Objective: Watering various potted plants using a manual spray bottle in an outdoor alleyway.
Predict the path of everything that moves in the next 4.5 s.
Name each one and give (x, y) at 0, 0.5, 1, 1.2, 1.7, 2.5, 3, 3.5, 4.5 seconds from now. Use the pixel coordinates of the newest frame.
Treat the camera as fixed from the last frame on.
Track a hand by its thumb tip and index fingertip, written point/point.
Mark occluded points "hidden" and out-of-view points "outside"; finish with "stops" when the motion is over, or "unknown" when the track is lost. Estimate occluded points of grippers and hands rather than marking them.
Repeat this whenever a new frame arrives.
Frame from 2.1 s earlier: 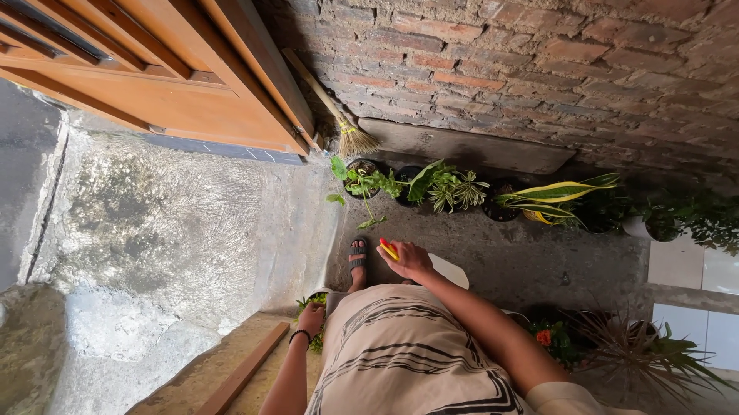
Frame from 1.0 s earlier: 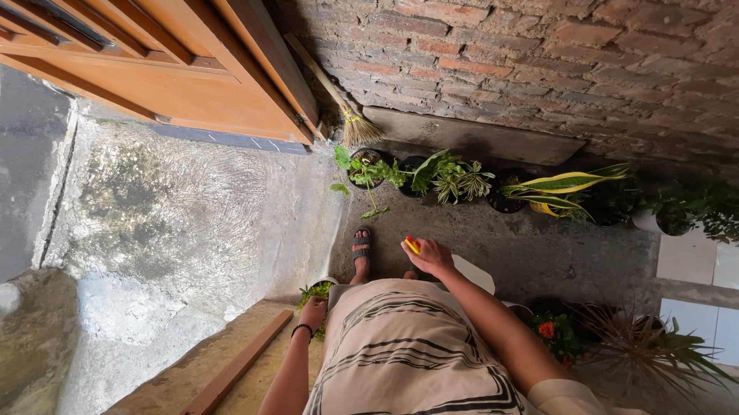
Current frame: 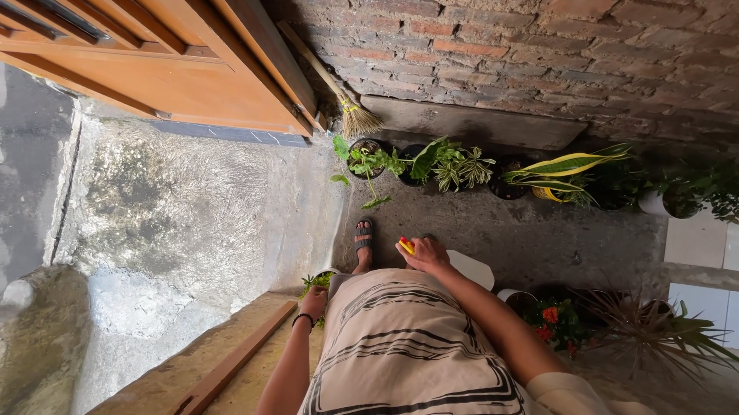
white spray bottle with yellow and red nozzle: (463, 264) (466, 266) (459, 251) (457, 248) (453, 245) (463, 265) (463, 263) (478, 274) (486, 281)
left hand: (324, 292)/(326, 290) (325, 296)/(327, 294) (323, 295)/(326, 293) (323, 295)/(325, 293) (323, 297)/(325, 294) (320, 286)/(321, 285) (318, 279)/(319, 278) (314, 275)/(315, 274) (315, 261)/(316, 259)
right hand: (397, 245)/(412, 251) (402, 244)/(416, 250) (398, 223)/(411, 235) (396, 219)/(409, 229) (393, 214)/(405, 225) (436, 205)/(440, 228) (440, 202)/(440, 223) (462, 208)/(462, 232) (498, 215)/(485, 237)

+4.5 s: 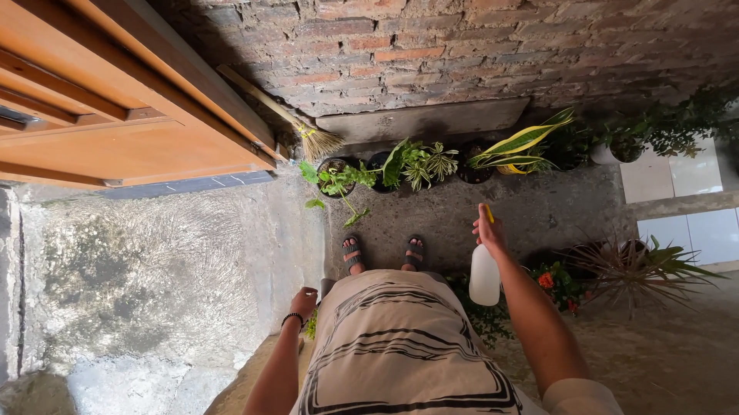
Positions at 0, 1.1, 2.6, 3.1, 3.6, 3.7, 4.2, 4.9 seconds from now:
white spray bottle with yellow and red nozzle: (485, 269) (486, 261) (507, 259) (504, 256) (477, 280) (474, 281) (497, 272) (558, 279)
left hand: (315, 293)/(315, 291) (320, 288)/(320, 286) (319, 283)/(318, 282) (314, 280)/(314, 279) (295, 278)/(295, 278) (293, 276)/(293, 276) (292, 274)/(294, 275) (320, 258)/(322, 259)
right hand: (479, 204)/(473, 227) (490, 196)/(480, 221) (538, 201)/(531, 216) (542, 201)/(530, 216) (505, 223)/(494, 241) (503, 224)/(492, 243) (542, 222)/(534, 237) (617, 234)/(603, 244)

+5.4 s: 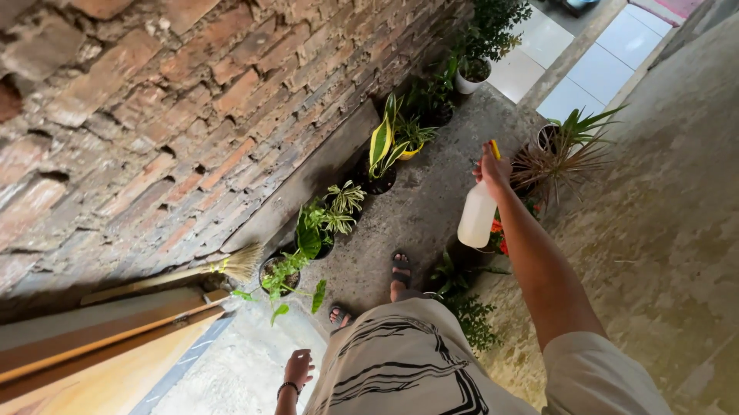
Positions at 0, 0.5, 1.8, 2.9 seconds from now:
white spray bottle with yellow and red nozzle: (479, 207) (519, 145) (387, 266) (431, 197)
left hand: (307, 350)/(311, 350) (329, 331)/(332, 325) (292, 360)/(298, 357) (367, 249)/(354, 218)
right hand: (484, 142)/(479, 160) (537, 68)/(532, 84) (318, 252)/(329, 257) (452, 141)/(442, 150)

